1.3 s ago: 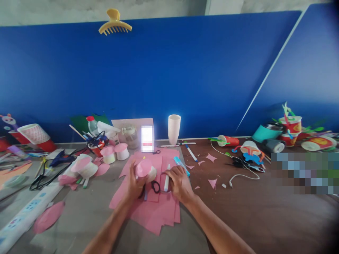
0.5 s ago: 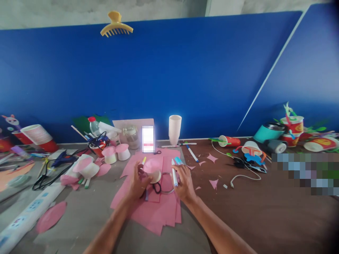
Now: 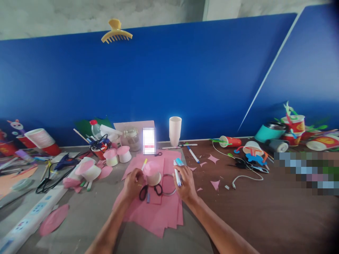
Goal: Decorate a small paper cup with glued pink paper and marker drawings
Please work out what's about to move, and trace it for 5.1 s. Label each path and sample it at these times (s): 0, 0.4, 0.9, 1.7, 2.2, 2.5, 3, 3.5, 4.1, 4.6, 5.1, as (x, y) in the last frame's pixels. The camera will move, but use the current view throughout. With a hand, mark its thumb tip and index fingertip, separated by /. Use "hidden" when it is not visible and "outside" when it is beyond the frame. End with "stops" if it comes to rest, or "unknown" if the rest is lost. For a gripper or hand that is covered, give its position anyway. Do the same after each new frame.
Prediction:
small white paper cup with pink paper top: (153, 174) (154, 172) (159, 167) stops
white marker with purple end: (177, 176) (177, 175) (178, 175) (178, 180) (168, 193) (168, 194) (167, 196) (168, 195) (163, 201) (158, 205) (158, 206)
purple marker cap: (148, 198) (148, 198) (155, 193) (150, 177) (150, 180) (150, 181) (153, 185) (155, 184) (152, 180) (155, 185) (151, 183)
white marker with yellow tip: (144, 167) (144, 167) (144, 167) (144, 167) (144, 167) (144, 167) (144, 167) (144, 167) (144, 167) (145, 170) (160, 178)
yellow marker cap: (146, 162) (146, 162) (146, 162) (146, 162) (146, 162) (146, 162) (146, 162) (146, 162) (146, 162) (148, 161) (167, 173)
left hand: (142, 176)/(143, 176) (150, 181)/(148, 186) (150, 189)/(156, 191) (150, 176)/(152, 175) (152, 181)/(153, 181) (152, 182)/(153, 182) (154, 186)/(156, 185) (158, 192)/(162, 183) (149, 177)/(150, 167) (142, 176)/(142, 170) (155, 182)/(157, 186)
right hand: (176, 173)/(172, 168) (176, 173)/(172, 168) (176, 173)/(172, 168) (174, 179)/(169, 173) (164, 197)/(159, 187) (165, 197)/(159, 189) (163, 198)/(156, 194) (160, 193)/(152, 191) (159, 202)/(150, 198) (162, 199)/(152, 190) (167, 184)/(162, 176)

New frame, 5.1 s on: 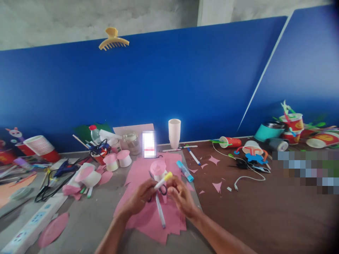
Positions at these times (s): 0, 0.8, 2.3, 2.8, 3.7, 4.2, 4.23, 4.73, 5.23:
white marker with yellow tip: (160, 183) (163, 190) (158, 193) hidden hidden (137, 185) (137, 184) (139, 179) (144, 181)
yellow marker cap: (168, 176) (169, 186) (163, 192) hidden hidden (194, 167) (200, 165) (160, 191) (160, 191)
right hand: (168, 188)/(163, 180) (168, 179)/(169, 189) (163, 186)/(165, 197) (162, 187)/(166, 197) (161, 194)/(165, 203) (187, 167)/(190, 181) (192, 162)/(194, 178) (159, 190)/(162, 198) (160, 191)/(164, 201)

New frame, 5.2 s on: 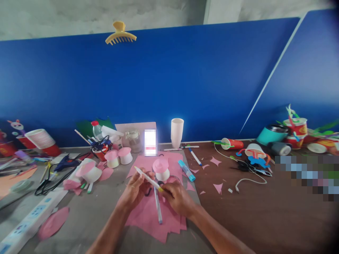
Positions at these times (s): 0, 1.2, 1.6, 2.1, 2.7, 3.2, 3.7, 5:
small white paper cup with pink paper top: (161, 169) (161, 169) (161, 169) (162, 169) (157, 169) (152, 169) stops
white marker with yellow tip: (148, 179) (158, 192) (181, 171) (178, 173) (178, 174) (166, 170) (165, 170) (164, 174)
yellow marker cap: (161, 190) (170, 212) (181, 189) (178, 191) (187, 191) (177, 186) (177, 181) (177, 183)
left hand: (146, 175)/(146, 173) (153, 182)/(157, 182) (152, 174)/(148, 169) (164, 177)/(159, 165) (159, 174)/(154, 168) (156, 174)/(151, 165) (155, 170)/(154, 169) (156, 169)/(154, 170)
right hand: (161, 189)/(165, 200) (157, 200)/(150, 183) (177, 176)/(174, 169) (174, 179)/(170, 170) (177, 180)/(172, 171) (164, 171)/(159, 171) (162, 167)/(155, 165) (158, 170)/(155, 171)

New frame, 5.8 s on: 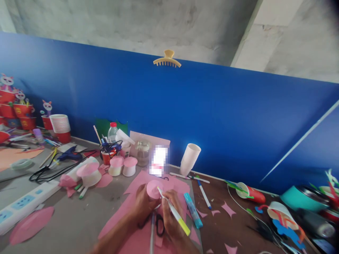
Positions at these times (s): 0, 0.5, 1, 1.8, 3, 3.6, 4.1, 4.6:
yellow marker cap: (184, 227) (185, 228) (184, 228) (182, 229) (187, 225) (192, 217) (194, 217) (191, 219)

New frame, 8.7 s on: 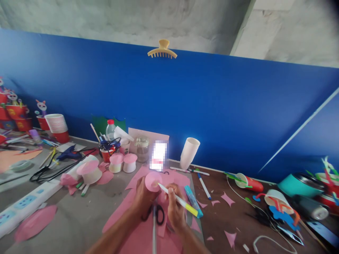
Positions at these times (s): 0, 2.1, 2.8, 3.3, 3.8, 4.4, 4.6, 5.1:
white marker with yellow tip: (175, 197) (171, 202) (172, 200) (171, 200) (171, 200) (169, 202) stops
yellow marker cap: (192, 210) (187, 219) (188, 216) (187, 217) (187, 215) (183, 218) stops
right hand: (172, 187)/(165, 193) (167, 193)/(160, 194) (168, 191)/(161, 193) (168, 191)/(162, 194) (168, 191)/(161, 194) (164, 193)/(158, 192) stops

